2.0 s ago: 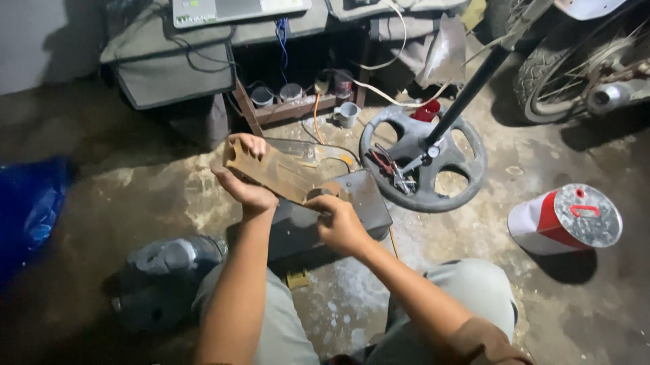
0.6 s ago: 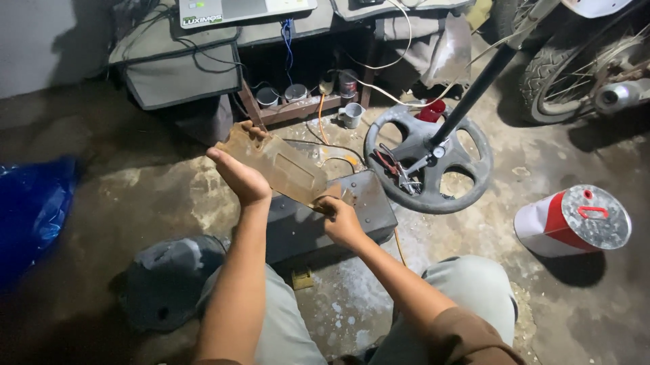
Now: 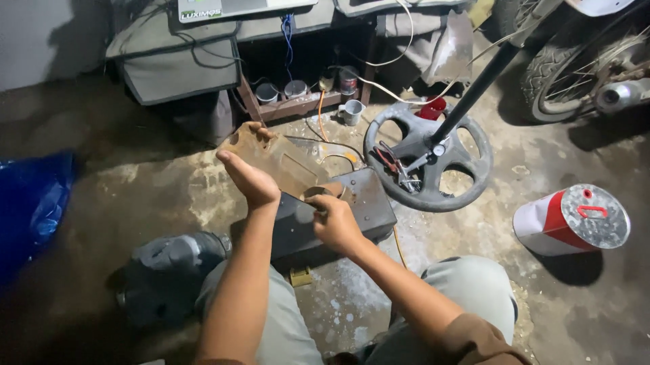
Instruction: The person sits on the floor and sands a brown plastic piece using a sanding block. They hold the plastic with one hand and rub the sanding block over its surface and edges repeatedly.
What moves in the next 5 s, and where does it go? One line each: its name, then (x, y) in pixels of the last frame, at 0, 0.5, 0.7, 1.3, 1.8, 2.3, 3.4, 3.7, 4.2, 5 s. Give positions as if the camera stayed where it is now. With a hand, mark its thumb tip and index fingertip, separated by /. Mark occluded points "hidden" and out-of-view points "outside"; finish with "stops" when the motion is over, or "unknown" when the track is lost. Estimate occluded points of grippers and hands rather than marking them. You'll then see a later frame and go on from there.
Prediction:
curled brown sandpaper: (322, 194) (338, 199) (329, 199) (336, 201) (345, 202) (342, 204) (349, 205) (335, 200) (322, 191) (322, 194)
left hand: (220, 154)/(251, 131) (213, 158)/(241, 139) (213, 158)/(239, 140) (197, 152)/(231, 137) (191, 150)/(248, 129) (194, 147)/(243, 130) (196, 158)/(237, 139) (206, 161)/(241, 143) (219, 161)/(243, 144) (222, 168)/(265, 143)
right hand: (314, 214)/(305, 201) (332, 229)/(324, 216) (323, 229)/(316, 212) (325, 232)/(324, 217) (336, 231)/(334, 216) (338, 233)/(337, 213) (341, 230)/(346, 215) (328, 226)/(330, 221) (325, 222)/(323, 214) (321, 223)/(326, 215)

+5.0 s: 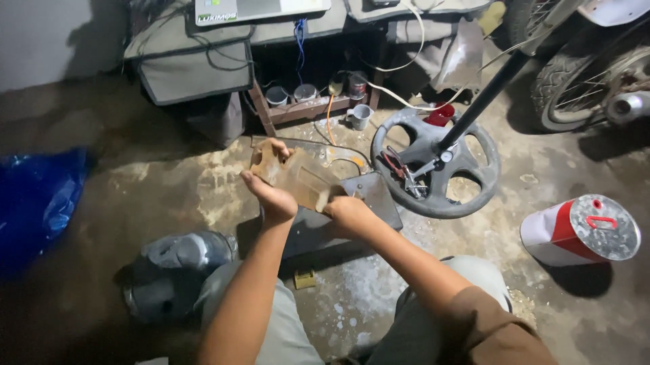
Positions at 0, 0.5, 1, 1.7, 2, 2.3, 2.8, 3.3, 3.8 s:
right hand: (329, 227)/(334, 219) (328, 228)/(326, 218) (319, 227)/(325, 214) (333, 225)/(331, 218) (318, 227)/(324, 216) (319, 232)/(324, 217) (323, 224)/(331, 217) (320, 227)/(323, 216) (315, 226)/(324, 213)

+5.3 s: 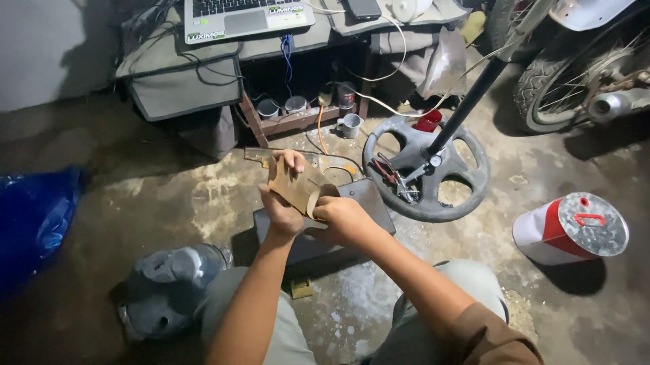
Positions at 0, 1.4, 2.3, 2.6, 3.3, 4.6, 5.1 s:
left hand: (256, 185)/(290, 166) (238, 179)/(278, 151) (242, 177)/(286, 153) stops

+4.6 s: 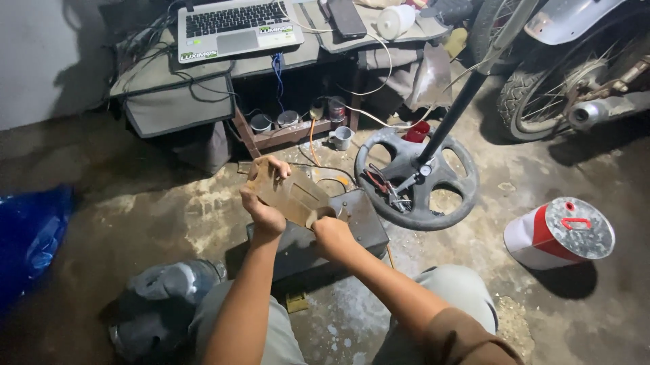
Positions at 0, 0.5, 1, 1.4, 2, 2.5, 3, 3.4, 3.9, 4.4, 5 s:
curled brown sandpaper: (321, 216) (324, 219) (314, 215) (314, 217) (323, 222) (318, 219) (320, 224) (324, 226) (320, 218) (313, 218) (308, 213)
left hand: (235, 193)/(278, 166) (233, 192)/(277, 168) (235, 194)/(279, 167) (233, 195)/(276, 169) (231, 197)/(278, 170) (232, 194)/(278, 167) (230, 193)/(274, 167) (230, 194)/(275, 170) (255, 201)/(293, 176) (262, 208)/(300, 179) (254, 200)/(291, 172)
right hand: (315, 241)/(320, 234) (318, 245)/(323, 237) (307, 244)/(314, 237) (309, 248)/(312, 238) (317, 249)/(320, 243) (313, 247)/(313, 239) (314, 247)/(316, 238) (317, 252)/(317, 241) (306, 245)/(314, 234) (315, 252)/(307, 230) (316, 241)/(308, 234)

